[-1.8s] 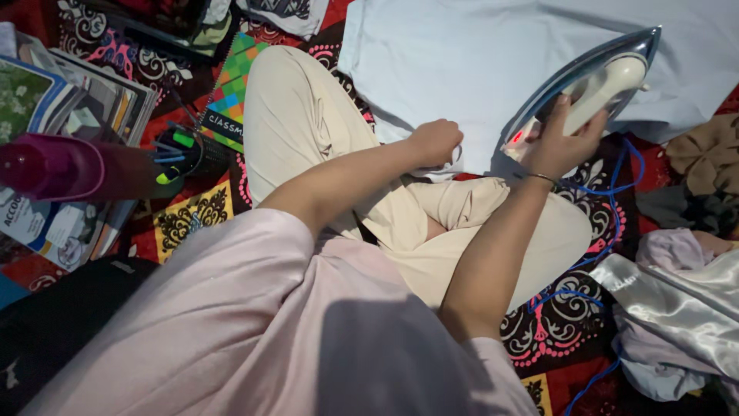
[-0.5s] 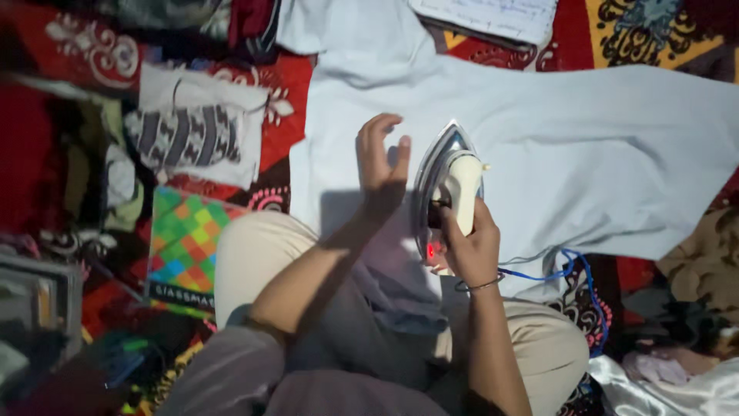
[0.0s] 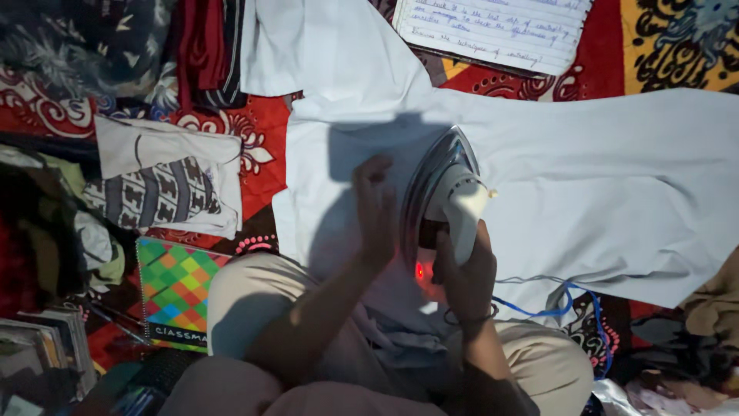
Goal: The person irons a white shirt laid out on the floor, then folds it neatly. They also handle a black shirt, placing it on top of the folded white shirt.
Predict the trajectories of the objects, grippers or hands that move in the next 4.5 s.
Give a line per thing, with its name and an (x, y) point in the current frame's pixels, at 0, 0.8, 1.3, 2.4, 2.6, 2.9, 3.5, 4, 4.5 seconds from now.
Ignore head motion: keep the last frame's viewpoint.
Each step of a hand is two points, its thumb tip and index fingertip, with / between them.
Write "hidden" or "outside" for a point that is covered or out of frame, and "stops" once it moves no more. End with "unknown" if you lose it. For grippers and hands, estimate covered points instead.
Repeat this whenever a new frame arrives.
cream and steel electric iron: (448, 208) (441, 241) (425, 303) (409, 299) (415, 294) (412, 284) (413, 268) (423, 242) (428, 164)
white shirt: (508, 191) (508, 191) (508, 191) (508, 191) (476, 184) (476, 187) (476, 212) stops
left hand: (390, 189)/(383, 160) (387, 199)/(396, 195) (382, 294)/(376, 277) (341, 237)/(332, 221) (316, 185)/(313, 185) (310, 171)/(303, 170) (326, 204)/(309, 178) (394, 118)/(404, 97) (388, 203)/(376, 175)
right hand: (442, 233)/(450, 217) (438, 250)/(450, 236) (427, 302)/(453, 293) (414, 297)/(426, 298) (418, 294)/(428, 297) (414, 288)/(423, 287) (412, 270)/(424, 270) (422, 252)/(436, 254) (432, 152)/(453, 147)

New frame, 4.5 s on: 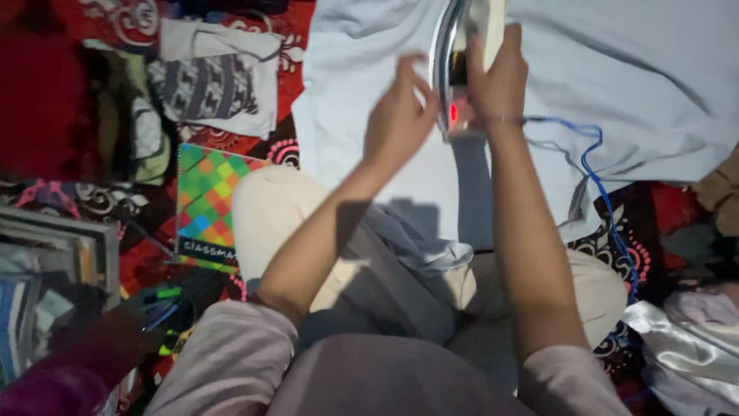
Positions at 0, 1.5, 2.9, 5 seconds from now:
cream and steel electric iron: (468, 55) (466, 164) outside (612, 396)
white shirt: (537, 81) (537, 81) (505, 188) (536, 136)
left hand: (429, 95)/(417, 63) (445, 136)/(421, 102) (488, 281)/(494, 275) (206, 119)/(184, 102)
right hand: (474, 40)/(495, 35) (471, 156)/(484, 135) (673, 271)/(706, 275) (715, 176)/(697, 160)

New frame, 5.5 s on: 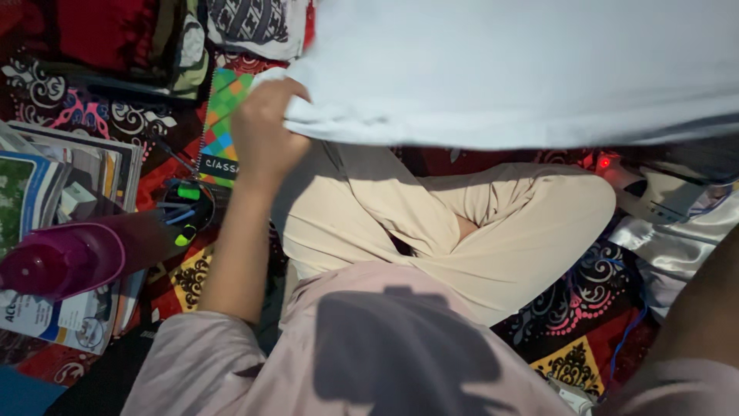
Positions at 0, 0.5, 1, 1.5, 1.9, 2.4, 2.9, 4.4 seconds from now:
cream and steel electric iron: (663, 185) (663, 185) (663, 185) (663, 185) (663, 185) outside outside (665, 341)
white shirt: (531, 64) (495, 83) (476, 80) (474, 46) (476, 78) (505, 123) (505, 123) (510, 93)
left hand: (296, 115)/(303, 97) (353, 167)/(348, 155) (393, 158)/(387, 122) (396, 184)/(398, 151) (418, 164)/(411, 152) (638, 325)/(653, 302) (621, 347)/(652, 328) (461, 177)/(467, 173)

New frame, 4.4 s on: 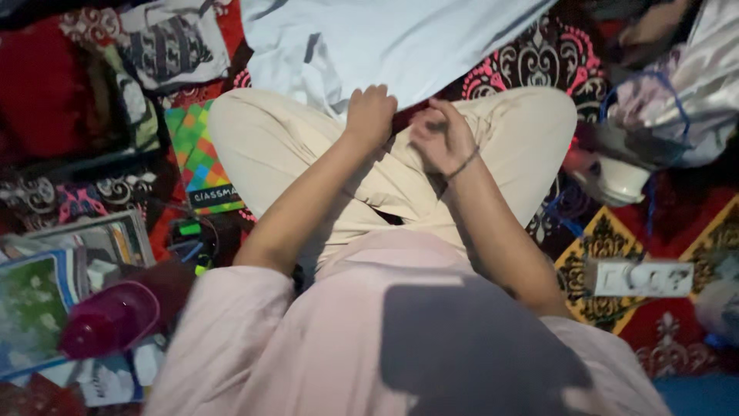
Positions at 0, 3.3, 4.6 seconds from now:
white shirt: (393, 35) (346, 5) (355, 16)
left hand: (387, 114)/(390, 110) (181, 57)/(165, 56) (196, 127)/(171, 115)
right hand: (439, 98)/(426, 104) (326, 132)/(316, 86) (344, 34)/(346, 27)

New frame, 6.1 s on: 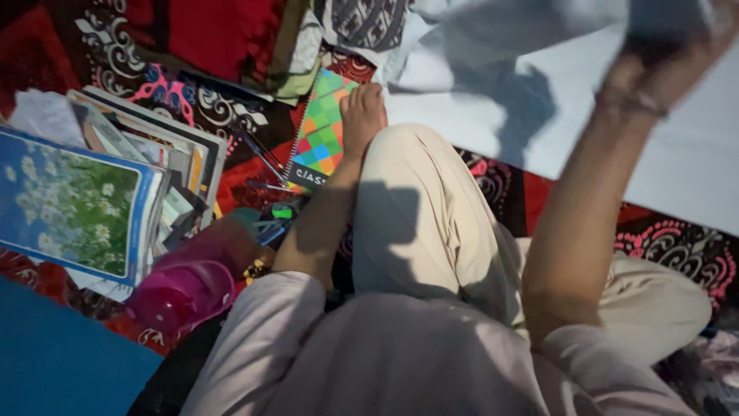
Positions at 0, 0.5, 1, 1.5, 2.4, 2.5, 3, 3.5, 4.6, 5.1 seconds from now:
white shirt: (566, 98) (582, 128) (605, 148) (630, 162) (592, 127) (575, 117) (581, 122) (602, 114) hidden (602, 123)
left hand: (385, 98)/(380, 81) (381, 111)/(381, 99) (396, 108)/(402, 91) (488, 152)/(504, 132) (383, 101)/(391, 88) (368, 118)/(374, 102) (358, 121)/(363, 104) (397, 90)/(382, 81) unknown
right hand: (713, 62)/(733, 22) (669, 174)/(655, 161) (677, 197)/(672, 201) outside (578, 172)/(581, 159) (498, 123)/(504, 99) (438, 134)/(466, 96) (481, 93)/(486, 94) (524, 128)/(521, 118) (674, 101)/(697, 65)

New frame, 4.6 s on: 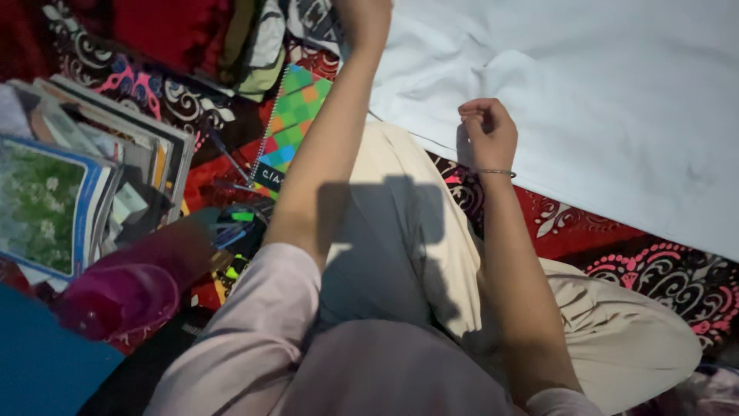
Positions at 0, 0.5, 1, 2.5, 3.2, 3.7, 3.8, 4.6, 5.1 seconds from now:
white shirt: hidden (552, 111) (587, 146) (535, 154) (543, 153) (541, 145) (543, 143) (531, 141) (519, 156)
right hand: (474, 118)/(469, 108) (618, 86)/(634, 49) outside (409, 122)/(405, 110) (470, 126)/(517, 86) (471, 123)/(520, 83) (471, 123)/(519, 84) (471, 123)/(518, 84) (497, 117)/(528, 82)

